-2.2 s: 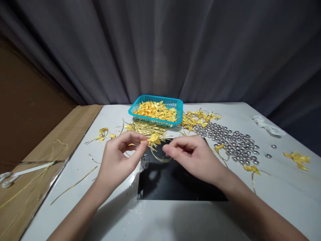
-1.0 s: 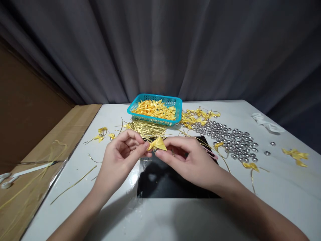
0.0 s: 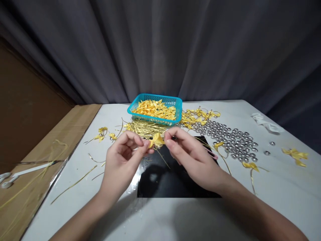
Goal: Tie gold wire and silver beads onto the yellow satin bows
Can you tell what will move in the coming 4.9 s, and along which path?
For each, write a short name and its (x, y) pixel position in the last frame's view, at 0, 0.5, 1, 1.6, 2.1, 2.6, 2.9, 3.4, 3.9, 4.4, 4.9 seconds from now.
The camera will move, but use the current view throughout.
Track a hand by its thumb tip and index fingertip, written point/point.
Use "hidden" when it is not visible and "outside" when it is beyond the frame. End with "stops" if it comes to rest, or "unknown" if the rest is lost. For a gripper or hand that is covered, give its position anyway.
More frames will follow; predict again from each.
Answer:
yellow satin bow: (156, 140) (153, 147) (154, 141) (152, 138) (154, 145) (150, 138) (156, 148) (153, 146) (155, 147) (154, 151) (155, 142)
gold wire tie: (162, 157) (157, 155) (153, 153) (164, 138) (164, 142) (163, 145) (160, 150) (155, 157) (155, 157) stops
left hand: (150, 141)/(141, 148) (153, 142)/(144, 147) (146, 140)/(135, 147) (148, 139)/(135, 147) (150, 144)/(139, 152) (145, 141)/(137, 149) (152, 145)/(141, 155) (149, 142)/(134, 151) (148, 146)/(139, 146) (151, 146)/(146, 145) (154, 143)/(155, 148)
right hand: (167, 140)/(165, 147) (160, 150)/(152, 149) (151, 157)/(149, 146) (175, 131)/(171, 136) (166, 150)/(156, 149) (176, 140)/(178, 146) (156, 152)/(155, 148) (158, 147)/(160, 149) (154, 157)/(155, 154) (153, 151)/(153, 150) (158, 140)/(156, 142)

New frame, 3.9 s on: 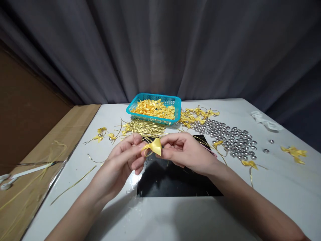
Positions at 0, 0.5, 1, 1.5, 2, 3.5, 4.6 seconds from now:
yellow satin bow: (154, 146) (153, 150) (154, 141) (154, 136) (154, 137) (154, 140) (160, 133)
gold wire tie: (154, 156) (155, 155) (155, 154) (158, 148) (152, 148) (150, 153) (153, 143)
silver bead: hidden (152, 155) (156, 148) (157, 142) hidden hidden (149, 135)
left hand: (147, 145)/(138, 145) (150, 145)/(145, 145) (153, 142)/(154, 147) (145, 140)/(146, 144) (140, 134)/(141, 135) (147, 138)/(137, 152) (142, 139)/(134, 153)
right hand: (153, 156)/(154, 153) (152, 150)/(152, 149) (157, 139)/(155, 141) (159, 137)/(158, 137) (158, 136)/(158, 137) (157, 138)/(160, 139) (164, 131)/(167, 135)

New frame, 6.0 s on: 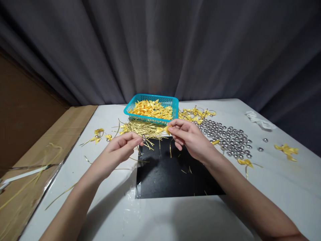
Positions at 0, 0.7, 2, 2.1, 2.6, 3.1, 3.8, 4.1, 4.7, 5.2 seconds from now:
yellow satin bow: (163, 130) (167, 123) (172, 121) (173, 121) (162, 136) (155, 153) (160, 162) (160, 159) (157, 163) (159, 172)
gold wire tie: (149, 143) (146, 145) (147, 145) (151, 151) (154, 150) (155, 157) (158, 169) (160, 175) stops
silver bead: (143, 139) (151, 144) (158, 147) (158, 147) hidden hidden hidden (169, 174) stops
left hand: (142, 138)/(141, 147) (141, 147)/(140, 157) (143, 148)/(139, 161) (145, 159)/(139, 173) (150, 161)/(155, 162) (150, 150)/(147, 171) (153, 159)/(150, 177) (148, 158)/(147, 170) (148, 158)/(146, 164) (151, 168)/(151, 166)
right hand: (166, 129)/(168, 130) (170, 123)/(172, 124) (175, 119)/(177, 121) (176, 118)/(178, 119) (166, 132)/(167, 133) (155, 145)/(154, 148) (156, 147)/(156, 153) (154, 149)/(156, 149) (150, 151)/(152, 158) (151, 162)/(155, 162)

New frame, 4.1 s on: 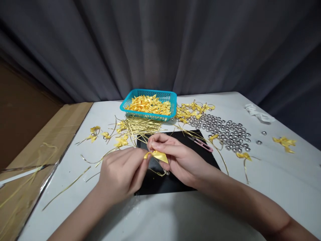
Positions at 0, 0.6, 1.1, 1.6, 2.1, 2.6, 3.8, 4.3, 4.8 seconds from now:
yellow satin bow: (156, 156) (153, 161) (156, 170) (156, 170) (156, 170) (157, 170) (155, 164) (155, 164) (154, 160)
left hand: (144, 155)/(143, 168) (144, 156)/(142, 162) (147, 166)/(147, 164) (148, 170)/(147, 171) (150, 173)/(147, 171) (150, 171)/(149, 172) (145, 162)/(144, 168) (145, 161)/(143, 172) (144, 158)/(142, 169)
right hand: (149, 146)/(152, 146) (146, 148)/(147, 155) (146, 161)/(150, 160) (144, 174)/(145, 164) (146, 165)/(144, 162) (147, 165)/(144, 157) (149, 146)/(149, 161) (148, 147)/(150, 160) (148, 144)/(151, 152)

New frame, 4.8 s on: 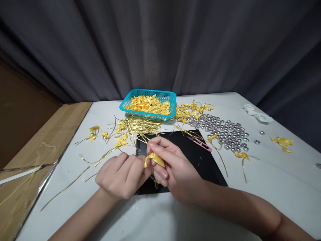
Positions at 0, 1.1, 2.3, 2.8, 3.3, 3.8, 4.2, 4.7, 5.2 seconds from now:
yellow satin bow: (154, 159) (145, 143) (169, 168) (169, 170) (166, 165) (169, 166) (168, 169) (169, 170) (173, 172)
left hand: (145, 157)/(142, 168) (138, 146)/(134, 164) (165, 167)/(159, 176) (164, 169)/(156, 179) (161, 164)/(154, 174) (161, 166)/(161, 165) (163, 169)/(164, 168) (160, 171)/(167, 168) (163, 174)/(170, 170)
right hand: (148, 143)/(152, 151) (145, 147)/(147, 144) (164, 158)/(167, 165) (164, 161)/(166, 167) (164, 158)/(163, 161) (165, 157)/(165, 161) (163, 159)/(163, 162) (163, 158)/(163, 162) (167, 161)/(168, 166)

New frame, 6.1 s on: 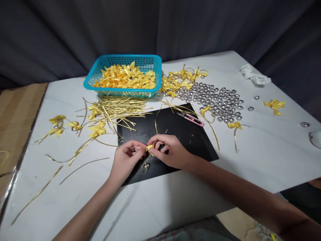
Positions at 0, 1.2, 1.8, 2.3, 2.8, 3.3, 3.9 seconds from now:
right hand: (149, 150)/(148, 149) (150, 138)/(152, 143) (150, 139)/(150, 139) (151, 142)/(149, 145) (151, 142)/(148, 146) stops

